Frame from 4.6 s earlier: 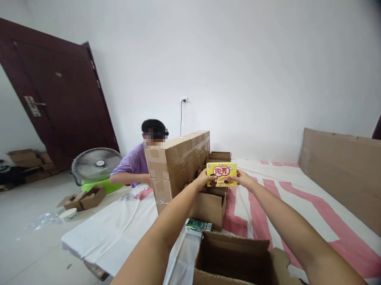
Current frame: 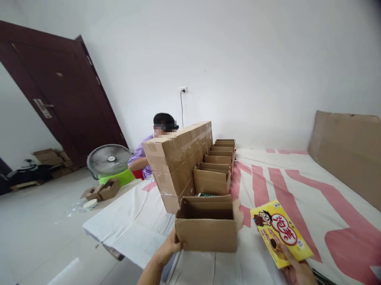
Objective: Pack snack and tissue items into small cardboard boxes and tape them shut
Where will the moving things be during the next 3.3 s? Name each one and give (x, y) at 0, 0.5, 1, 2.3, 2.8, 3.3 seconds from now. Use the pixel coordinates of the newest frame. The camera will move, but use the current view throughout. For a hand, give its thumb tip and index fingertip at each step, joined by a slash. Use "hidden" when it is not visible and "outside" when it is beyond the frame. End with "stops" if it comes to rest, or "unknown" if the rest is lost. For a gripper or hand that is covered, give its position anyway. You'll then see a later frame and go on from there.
yellow snack box: (281, 232) (280, 233) (280, 233) (253, 264) (211, 231) (207, 232)
empty open cardboard box: (207, 226) (205, 222) (208, 209) (208, 202) stops
left hand: (186, 243)/(190, 218) (198, 245)/(196, 233) (208, 243)/(207, 228) outside/(233, 244) (204, 244)/(204, 223) (202, 240)/(197, 222)

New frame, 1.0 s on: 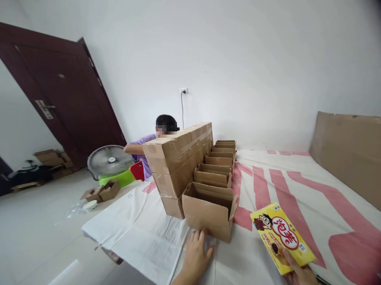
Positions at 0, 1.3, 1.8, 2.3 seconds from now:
yellow snack box: (283, 237) (255, 269) (212, 234) (208, 235)
left hand: (209, 246)/(208, 231) outside/(235, 248) (204, 247)/(204, 226) (202, 244)/(197, 224)

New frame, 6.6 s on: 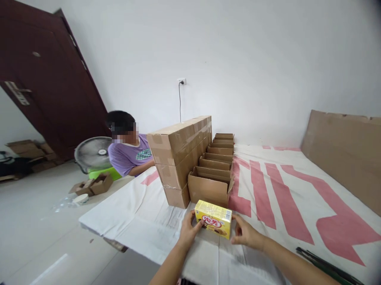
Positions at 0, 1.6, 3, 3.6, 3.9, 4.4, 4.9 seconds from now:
yellow snack box: (213, 219) (205, 202) stops
taped cardboard box with snack pouch: hidden (153, 207) (176, 247) (222, 245) (233, 245) (243, 249) (243, 254)
green utility knife: (329, 268) (329, 268) (329, 268) (329, 268) (334, 269) (294, 223) (238, 203)
left hand: (203, 219)/(200, 212) (210, 240)/(213, 235) (173, 221)/(169, 219) (208, 226)/(208, 217) (215, 226)/(217, 216) (214, 234)/(219, 218) (212, 236)/(219, 217)
right hand: (230, 237)/(227, 217) outside/(229, 274) outside/(232, 267) outside/(280, 272) (323, 274)/(312, 254) (293, 226)/(282, 215) (223, 223)/(213, 218)

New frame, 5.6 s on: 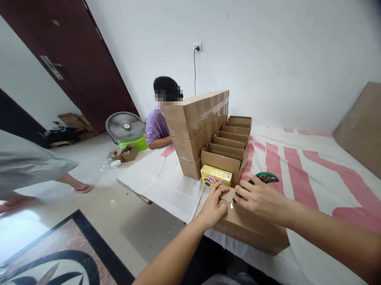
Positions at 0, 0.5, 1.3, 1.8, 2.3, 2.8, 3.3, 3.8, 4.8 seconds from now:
taped cardboard box with snack pouch: (250, 222) (249, 222) (248, 218) (250, 218) (249, 218) (242, 218) (242, 217) (245, 218) (253, 223)
green utility knife: (258, 181) (265, 183) (313, 200) (315, 227) (331, 233) stops
left hand: (223, 206)/(230, 191) (223, 206)/(229, 191) (226, 203)/(227, 188) (231, 204)/(226, 190) (231, 205)/(228, 190) (230, 205)/(229, 193) (230, 204)/(226, 189) (225, 211)/(218, 200) (222, 222)/(226, 219)
right hand: (241, 199)/(237, 196) (246, 201)/(244, 200) (298, 206)/(278, 209) (306, 227)/(290, 225) (283, 200)/(276, 197) (250, 243)/(240, 201) (249, 242)/(241, 200) (252, 238)/(243, 200) (267, 194)/(252, 196)

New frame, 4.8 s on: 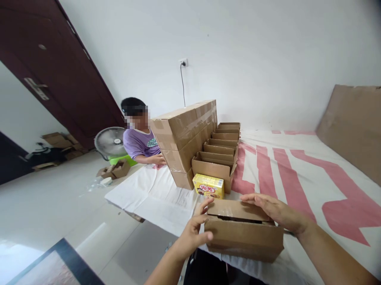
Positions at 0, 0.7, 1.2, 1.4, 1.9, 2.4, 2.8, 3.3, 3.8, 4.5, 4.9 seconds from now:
left hand: (212, 232)/(218, 228) (216, 238)/(218, 238) (215, 239)/(217, 240) (215, 237)/(218, 233) (218, 207)/(227, 213) (214, 212)/(207, 215) (209, 214)/(208, 206) (210, 214)/(214, 208) (210, 214)/(214, 208) (212, 213)/(215, 207) (210, 222)/(212, 214)
right hand: (253, 198)/(242, 200) (254, 205)/(251, 199) (257, 199)/(252, 194) (255, 198)/(250, 192) (254, 198)/(251, 192) (254, 197)/(250, 192) (254, 198)/(250, 192) (252, 213)/(247, 192) (282, 205)/(269, 198) (285, 222)/(275, 213) (287, 242)/(284, 223)

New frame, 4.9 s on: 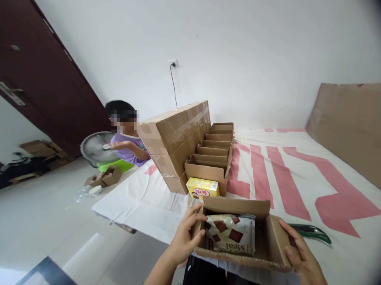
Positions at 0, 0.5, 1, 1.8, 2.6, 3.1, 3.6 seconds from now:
left hand: (204, 229)/(207, 220) (202, 224)/(202, 209) unknown
right hand: (284, 242)/(279, 222) (289, 251)/(285, 228) (290, 255)/(286, 231) (290, 254)/(286, 230) (291, 255)/(285, 231) (298, 225)/(293, 215) (250, 233)/(235, 218)

